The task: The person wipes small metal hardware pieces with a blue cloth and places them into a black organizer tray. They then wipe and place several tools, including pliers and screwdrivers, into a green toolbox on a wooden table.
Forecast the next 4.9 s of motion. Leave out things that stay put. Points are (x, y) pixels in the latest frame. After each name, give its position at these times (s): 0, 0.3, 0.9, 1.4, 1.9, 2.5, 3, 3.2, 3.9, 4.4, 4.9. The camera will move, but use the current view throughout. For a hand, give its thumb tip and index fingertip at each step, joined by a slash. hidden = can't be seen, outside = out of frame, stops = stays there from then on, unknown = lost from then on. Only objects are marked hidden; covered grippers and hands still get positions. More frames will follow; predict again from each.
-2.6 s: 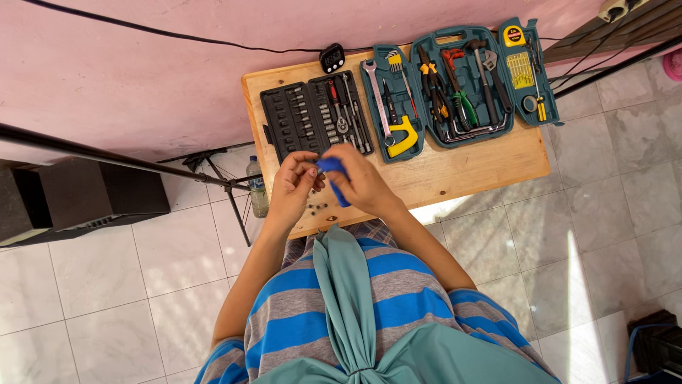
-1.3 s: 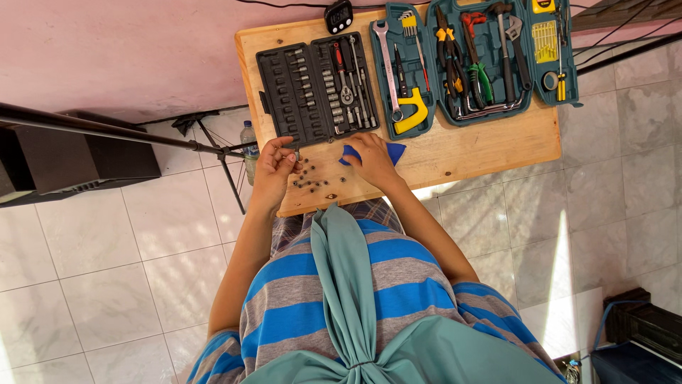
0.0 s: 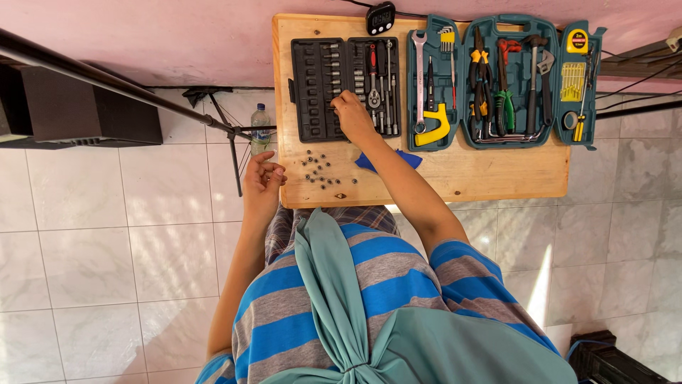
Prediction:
blue cloth: (388, 160) (388, 160) (382, 160) (379, 159) (382, 153) (367, 142) (348, 152) (346, 155) (358, 158) (368, 150) (361, 154)
small metal bit socket: (337, 103) (336, 106) (353, 103) stops
small metal bit socket: hidden hidden hidden (306, 152) (308, 143) (335, 137) (334, 137) (331, 134) (344, 145) (339, 139) (340, 145)
left hand: (280, 168)/(274, 154) (283, 167)/(276, 152) (312, 160)/(311, 150) (308, 157)/(308, 146) (308, 141)/(307, 138) (327, 139)/(328, 133) (334, 137)/(332, 141) (332, 136)/(335, 150) (340, 148)/(341, 141) (331, 140)/(336, 138) (331, 145)/(336, 143)
right hand: (336, 110)/(334, 106) (338, 108)/(334, 104) (372, 169)/(377, 154) (376, 166)/(382, 154) (380, 150)/(387, 134) (370, 126)/(366, 114) (345, 141)/(343, 128) (344, 145)/(342, 131) (354, 142)/(352, 128) (369, 153)/(369, 134) (353, 156)/(356, 143)

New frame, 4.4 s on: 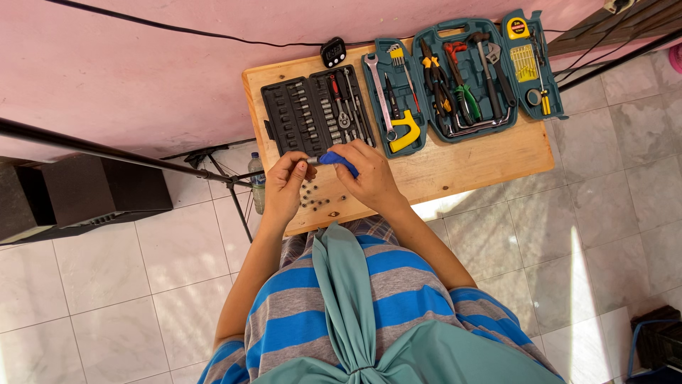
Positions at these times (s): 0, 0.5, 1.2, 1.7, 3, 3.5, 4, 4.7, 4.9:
blue cloth: (338, 162) (333, 168) (327, 169) (319, 175) (333, 188) (337, 181) (347, 165) (383, 169) (383, 169)
small metal bit socket: (312, 160) (307, 163) (296, 163) (296, 165) (309, 167) (313, 164) (306, 163) (319, 162) (317, 163)
left hand: (304, 162)/(310, 160) (304, 166)/(309, 163) (293, 157)/(303, 145) (311, 175)/(306, 146) (315, 172)/(306, 150) (314, 169)/(315, 172) (306, 170)/(306, 167) (308, 169)/(317, 176) (309, 170)/(318, 175)
right hand: (337, 164)/(332, 148) (324, 170)/(324, 158) (319, 174)/(319, 163) (314, 174)/(308, 158) (322, 166)/(320, 158) (328, 159)/(327, 152) (342, 158)/(340, 144) (326, 173)/(325, 160) (325, 172)/(325, 164)

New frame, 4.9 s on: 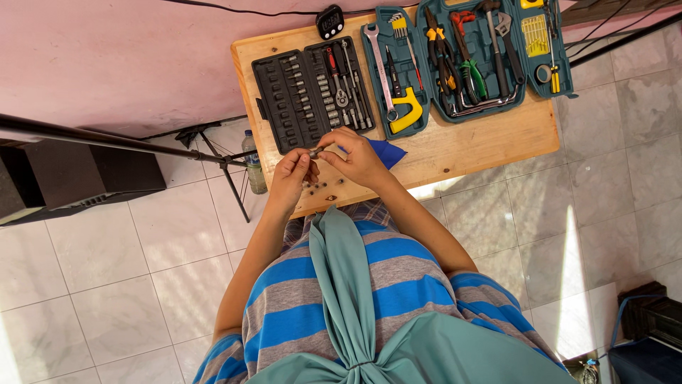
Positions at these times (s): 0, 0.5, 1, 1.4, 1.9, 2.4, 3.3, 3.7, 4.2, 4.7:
blue cloth: (384, 154) (384, 154) (384, 154) (384, 154) (384, 154) (362, 148) (370, 144) (325, 147) (336, 154) (335, 151)
small metal bit socket: (314, 153) (311, 121) (298, 122) (297, 120) (299, 115) (308, 112) stops
small metal bit socket: hidden hidden hidden hidden hidden (292, 168) (291, 152) (308, 138) (318, 138) (318, 142)
left hand: (306, 154)/(315, 158) (274, 166)/(281, 164) (265, 176)/(271, 173) (266, 175)/(273, 172) (266, 175)/(272, 173) (296, 172)/(293, 166) (300, 146)/(298, 146) (311, 137)/(310, 139) (314, 141)/(313, 138) (312, 139)/(316, 146)
right hand: (322, 156)/(322, 147) (320, 124)/(318, 119) (312, 125)/(311, 122) (311, 126)/(311, 121) (318, 122)/(315, 118) (360, 160)/(365, 137) (368, 133)/(370, 122) (317, 135)/(313, 119) (328, 130)/(320, 125) (328, 131)/(324, 122)

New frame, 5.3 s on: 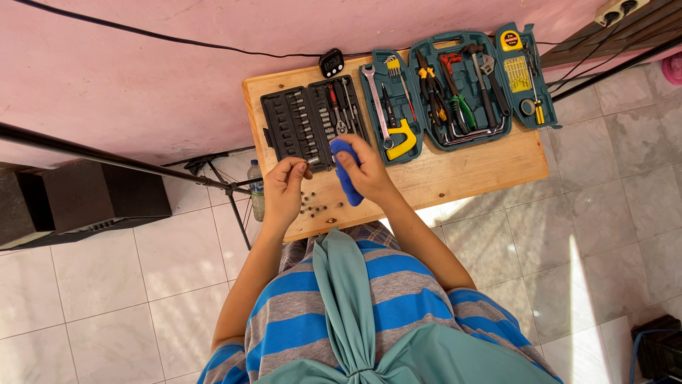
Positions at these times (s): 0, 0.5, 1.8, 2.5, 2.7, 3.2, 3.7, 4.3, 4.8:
blue cloth: (346, 171) (337, 166) (324, 177) (336, 188) (350, 175) (352, 172) (377, 179) (386, 180) (386, 180)
small metal bit socket: (312, 161) (310, 162) (306, 167) (321, 175) (315, 173) (311, 177) (307, 180) (325, 171) (317, 157)
left hand: (303, 163)/(309, 168) (297, 159)/(305, 159) (320, 174)/(314, 150) (318, 176)/(316, 159) (311, 175)/(315, 161) (309, 178)/(310, 165) (304, 179)/(302, 174) (309, 186)/(306, 179) (270, 201)/(268, 196)
right hand: (337, 153)/(333, 142) (333, 164)/(328, 153) (323, 171)/(317, 159) (328, 170)/(322, 158) (344, 159)/(337, 144) (350, 170)/(347, 161) (347, 179)/(346, 165) (331, 178)/(330, 169) (320, 160)/(320, 155)

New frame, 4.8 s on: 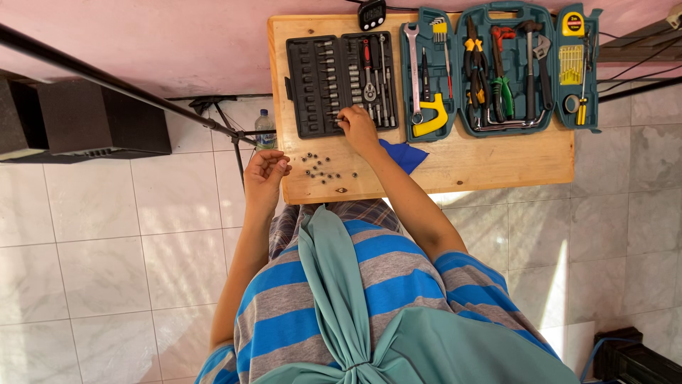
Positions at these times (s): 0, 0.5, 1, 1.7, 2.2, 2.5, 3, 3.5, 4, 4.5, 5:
blue cloth: (404, 156) (404, 156) (404, 156) (394, 150) (411, 131) (418, 121) (408, 124) (412, 126) (360, 145) (344, 136) (336, 134)
short silver socket: (364, 141) (364, 141) (364, 141) (364, 141) (364, 141) (364, 141) (364, 141) (364, 142) (315, 195) (308, 172) (309, 171)
left hand: (285, 159)/(283, 153) (287, 161)/(285, 155) (298, 156)/(296, 151) (343, 148)/(343, 140) (340, 138)/(342, 130) (344, 139)/(342, 134) (355, 150)/(354, 138) (362, 149)/(359, 138) (317, 192)/(310, 186) (310, 177)/(305, 168) (309, 181)/(300, 171)
right hand: (340, 123)/(340, 117) (340, 124)/(340, 116) (370, 136)/(370, 131) (395, 159)/(403, 147) (416, 139)/(423, 126) (423, 129)/(428, 115) (413, 130)/(416, 115) (416, 132)/(419, 118) (363, 151)/(361, 137) (346, 144)/(344, 129) (335, 141)/(334, 126)

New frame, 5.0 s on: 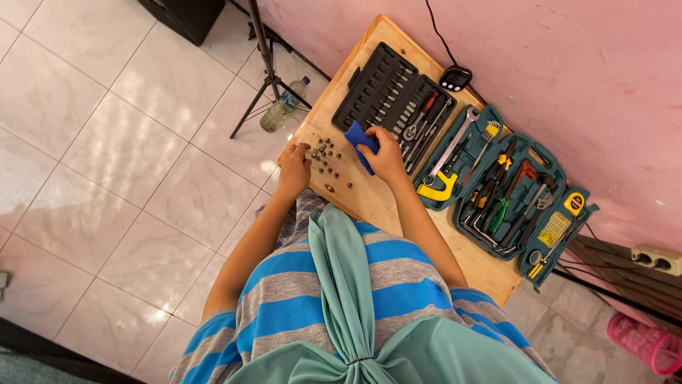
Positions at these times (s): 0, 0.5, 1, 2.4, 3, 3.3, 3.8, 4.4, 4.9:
blue cloth: (361, 142) (357, 143) (322, 165) (213, 244) (216, 224) (211, 240) (177, 285) (174, 289) (202, 217)
small metal bit socket: (308, 156) (283, 174) (253, 194) (186, 250) (176, 262) (162, 274) (169, 275) (168, 286) (126, 273)
left hand: (308, 161)/(308, 147) (290, 173)/(289, 166) (246, 197)/(246, 192) (187, 256)/(191, 252) (175, 266)/(166, 266) (156, 277)/(157, 269) (155, 282)/(167, 271) (159, 282)/(165, 284) (125, 279)/(115, 267)
right hand: (358, 146)/(366, 135) (353, 137)/(358, 128) (320, 145)/(300, 127) (198, 238)/(188, 223) (190, 218)/(185, 204) (185, 230)/(170, 222) (176, 285)/(168, 278) (176, 289)/(166, 284) (179, 202)/(168, 186)

